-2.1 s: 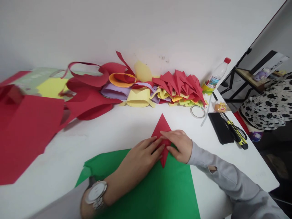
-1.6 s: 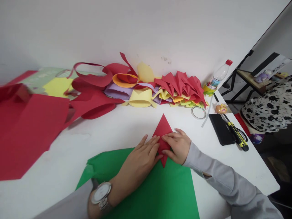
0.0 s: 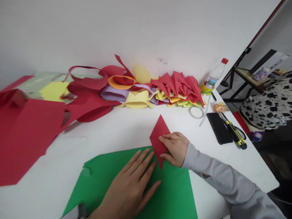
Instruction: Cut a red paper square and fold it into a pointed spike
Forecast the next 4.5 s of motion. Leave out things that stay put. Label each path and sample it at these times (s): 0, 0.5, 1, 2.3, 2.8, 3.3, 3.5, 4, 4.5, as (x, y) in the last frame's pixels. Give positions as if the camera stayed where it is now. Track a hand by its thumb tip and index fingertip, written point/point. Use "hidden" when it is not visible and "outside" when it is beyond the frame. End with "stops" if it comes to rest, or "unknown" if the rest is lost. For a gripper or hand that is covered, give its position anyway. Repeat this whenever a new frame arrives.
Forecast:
left hand: (161, 183)/(159, 163) (159, 183)/(163, 165) (158, 185)/(165, 169) (162, 155)/(164, 155) (159, 155)/(165, 150) (157, 150)/(162, 149) (159, 151)/(162, 152) (157, 154)/(161, 159) (150, 157)/(158, 152)
right hand: (159, 156)/(158, 138) (160, 157)/(158, 138) (160, 156)/(159, 138) (174, 154)/(159, 139) (162, 155)/(157, 144) (162, 147)/(156, 146) (160, 149)/(155, 149) (160, 152)/(156, 150) (162, 166)/(161, 156)

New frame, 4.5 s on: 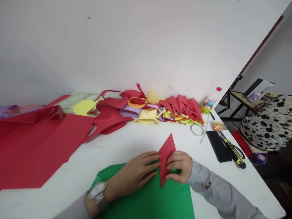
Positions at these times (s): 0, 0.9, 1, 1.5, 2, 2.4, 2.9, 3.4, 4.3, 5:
left hand: (155, 170)/(162, 167) (157, 171)/(166, 161) (159, 165)/(166, 157) (163, 157)/(161, 160) (162, 156)/(161, 157) (156, 192)/(167, 184) stops
right hand: (165, 180)/(165, 170) (165, 165)/(168, 158) (165, 166)/(168, 162) (163, 184)/(168, 163) (163, 184)/(161, 168) (162, 184)/(161, 167) (163, 183)/(161, 167) (163, 183)/(160, 163) (165, 181)/(161, 161) (162, 174)/(161, 159)

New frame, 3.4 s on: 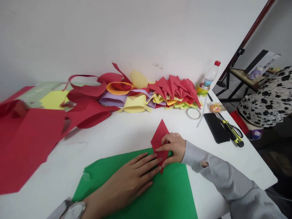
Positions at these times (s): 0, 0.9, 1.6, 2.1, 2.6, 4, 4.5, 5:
left hand: (152, 180)/(166, 169) (151, 180)/(165, 168) (150, 180)/(165, 169) (151, 180)/(166, 170) (153, 182)/(169, 165) (147, 189)/(164, 168) (145, 189)/(164, 166) (145, 188)/(165, 166)
right hand: (159, 169)/(155, 150) (162, 167)/(156, 148) (158, 160)/(156, 146) (163, 146)/(158, 142) (160, 161)/(157, 145) (161, 164)/(157, 146) (161, 163)/(157, 146) (160, 161)/(157, 146)

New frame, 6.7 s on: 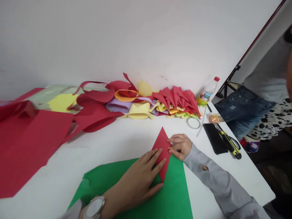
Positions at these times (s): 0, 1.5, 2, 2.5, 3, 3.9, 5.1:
left hand: (161, 184)/(166, 161) (163, 185)/(166, 161) (162, 186)/(163, 160) (163, 187)/(162, 158) (162, 184)/(163, 157) (164, 184)/(166, 157) (154, 178)/(162, 161)
right hand: (167, 150)/(167, 149) (167, 152)/(159, 155) (168, 156)/(159, 156) (170, 154)/(165, 154) (174, 148)/(168, 146) (165, 147)/(169, 134) (171, 147)/(172, 132)

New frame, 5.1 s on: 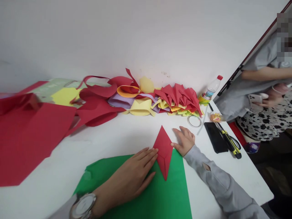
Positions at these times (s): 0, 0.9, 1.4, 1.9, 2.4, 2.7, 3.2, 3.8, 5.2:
left hand: (154, 173)/(162, 158) (162, 158)/(162, 149) (162, 153)/(159, 150) (156, 157)/(163, 144) (155, 159)/(161, 144) (156, 162)/(160, 143) (159, 157)/(159, 143) (153, 153)/(157, 149) (154, 145)/(160, 137)
right hand: (171, 144)/(173, 129) (168, 141)/(166, 139) (171, 139)/(164, 143) (163, 145)/(163, 142) (174, 151)/(167, 146) (175, 153)/(168, 150) (177, 140)/(174, 141) (172, 147)/(169, 147) (171, 145)/(166, 143)

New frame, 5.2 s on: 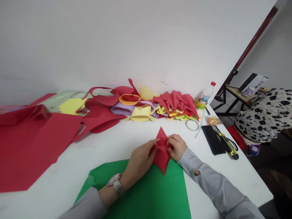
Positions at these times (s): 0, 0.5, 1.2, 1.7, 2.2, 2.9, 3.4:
red folded paper diamond: (162, 150) (161, 151) (162, 144) (164, 146) (162, 143) (165, 147) (163, 148)
left hand: (153, 149)/(160, 141) (151, 153)/(160, 142) (154, 147)/(162, 141) (155, 152)/(164, 142) (152, 147)/(158, 142) (159, 150)/(160, 142) (158, 141)/(164, 138)
right hand: (170, 149)/(166, 147) (168, 146)/(165, 146) (156, 162)/(156, 151) (154, 161)/(154, 146) (157, 160)/(156, 150) (165, 153)/(163, 144) (162, 151)/(160, 137)

